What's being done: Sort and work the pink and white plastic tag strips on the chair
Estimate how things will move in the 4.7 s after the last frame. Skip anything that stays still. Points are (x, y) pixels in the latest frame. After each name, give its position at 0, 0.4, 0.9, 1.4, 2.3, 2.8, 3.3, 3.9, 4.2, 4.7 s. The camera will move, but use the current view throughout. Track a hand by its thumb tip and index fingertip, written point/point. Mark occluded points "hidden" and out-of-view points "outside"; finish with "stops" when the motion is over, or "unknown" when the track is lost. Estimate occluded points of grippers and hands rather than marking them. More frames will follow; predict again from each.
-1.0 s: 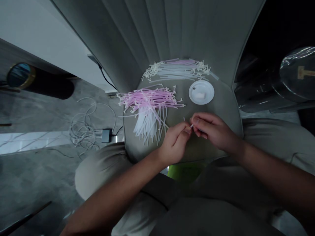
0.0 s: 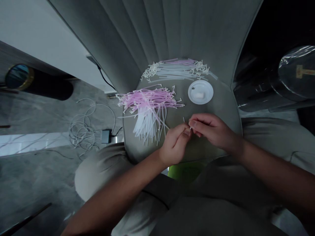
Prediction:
thin white plastic strip: (190, 128) (190, 129) (192, 129) (191, 128) (190, 127) (191, 127) (193, 123) (198, 121) stops
left hand: (189, 130)/(186, 142) (189, 130)/(186, 143) (189, 130)/(187, 142) (189, 129)/(186, 142) (188, 126)/(186, 138) (189, 125)/(185, 139) (193, 126)/(191, 135) (196, 126)/(197, 127) (186, 125)/(189, 133) (191, 126)/(194, 127)
right hand: (188, 122)/(194, 133) (187, 124)/(194, 134) (190, 123)/(198, 134) (189, 122)/(197, 133) (188, 120)/(195, 131) (188, 121)/(196, 131) (191, 117)/(201, 129) (196, 108)/(202, 124) (195, 109)/(201, 126) (195, 110)/(200, 126)

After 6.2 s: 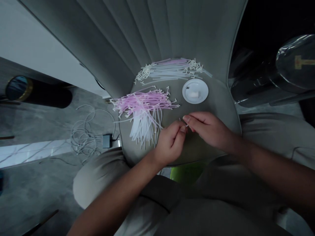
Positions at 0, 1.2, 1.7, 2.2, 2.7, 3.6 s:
thin white plastic strip: (187, 125) (188, 124) (187, 124) (187, 124) (187, 125) (198, 123)
left hand: (184, 128)/(188, 133) (184, 128)/(188, 134) (184, 127)/(187, 134) (185, 128)/(188, 135) (184, 128)/(186, 137) (172, 112)/(174, 106)
right hand: (183, 118)/(194, 130) (184, 113)/(193, 130) (183, 114)/(192, 129) (183, 115)/(193, 130) (182, 118)/(193, 131) (179, 113)/(179, 113)

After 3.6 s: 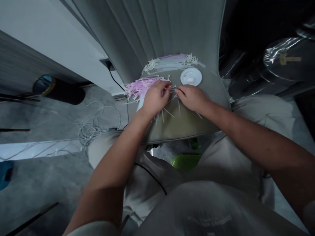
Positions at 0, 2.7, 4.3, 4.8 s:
thin white plastic strip: (196, 112) (192, 106) stops

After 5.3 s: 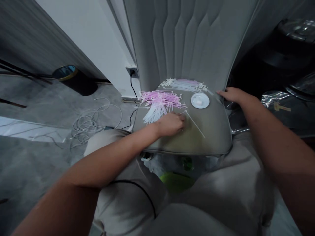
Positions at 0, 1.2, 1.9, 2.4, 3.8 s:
thin white plastic strip: (195, 125) (199, 124) (204, 124) (203, 126) (201, 103)
thin pink plastic strip: hidden (183, 107) (191, 113) (190, 115) hidden
left hand: (180, 128)/(180, 128) (179, 107)/(184, 106) (192, 115)/(192, 115) (189, 116)/(188, 118) (186, 115)/(184, 118)

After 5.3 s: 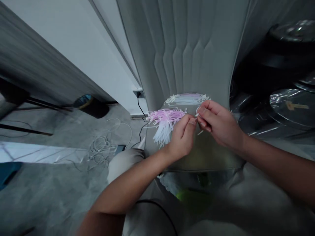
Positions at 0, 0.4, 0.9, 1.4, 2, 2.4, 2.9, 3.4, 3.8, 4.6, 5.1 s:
thin white plastic strip: (198, 118) (209, 120) (204, 126) (203, 128) (198, 126) (197, 125) (196, 126) (216, 130) (219, 132) (209, 115) (208, 118)
left hand: (193, 119)/(193, 130) (192, 124)/(196, 142) (191, 130)/(195, 144) (192, 130)/(194, 145) (191, 128)/(193, 143) (188, 125)/(192, 141) (189, 124)/(190, 141) (202, 117)/(198, 133) (206, 113)/(203, 116) (205, 119)/(206, 114) (197, 121)/(195, 135)
right hand: (195, 108)/(200, 116) (214, 106)/(215, 121) (212, 113)/(214, 127) (211, 114)/(211, 126) (203, 114)/(207, 125) (199, 114)/(205, 125) (197, 116)/(205, 124) (208, 110)/(216, 122) (215, 99)/(222, 116) (218, 94)/(215, 126) (216, 98)/(216, 128)

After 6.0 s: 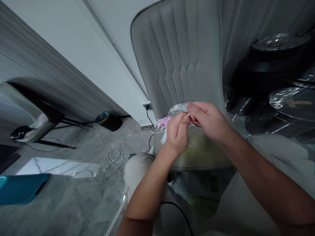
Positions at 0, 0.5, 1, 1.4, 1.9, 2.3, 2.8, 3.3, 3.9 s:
thin white plastic strip: (189, 115) (189, 114) (189, 115) (189, 115) (189, 115) (189, 114) (189, 114) (191, 115) (221, 136)
left hand: (187, 116)/(187, 128) (185, 116)/(186, 128) (186, 115)/(186, 127) (186, 115)/(186, 127) (186, 115)/(184, 127) (185, 115)/(184, 128) (186, 115)/(185, 127) (189, 115)/(187, 127) (201, 138)/(202, 137)
right hand: (186, 103)/(197, 119) (187, 102)/(197, 119) (186, 104)/(197, 119) (185, 105)/(195, 119) (186, 102)/(195, 119) (187, 102)/(196, 118) (186, 104)/(196, 120) (187, 106)/(199, 120) (209, 116)/(214, 126)

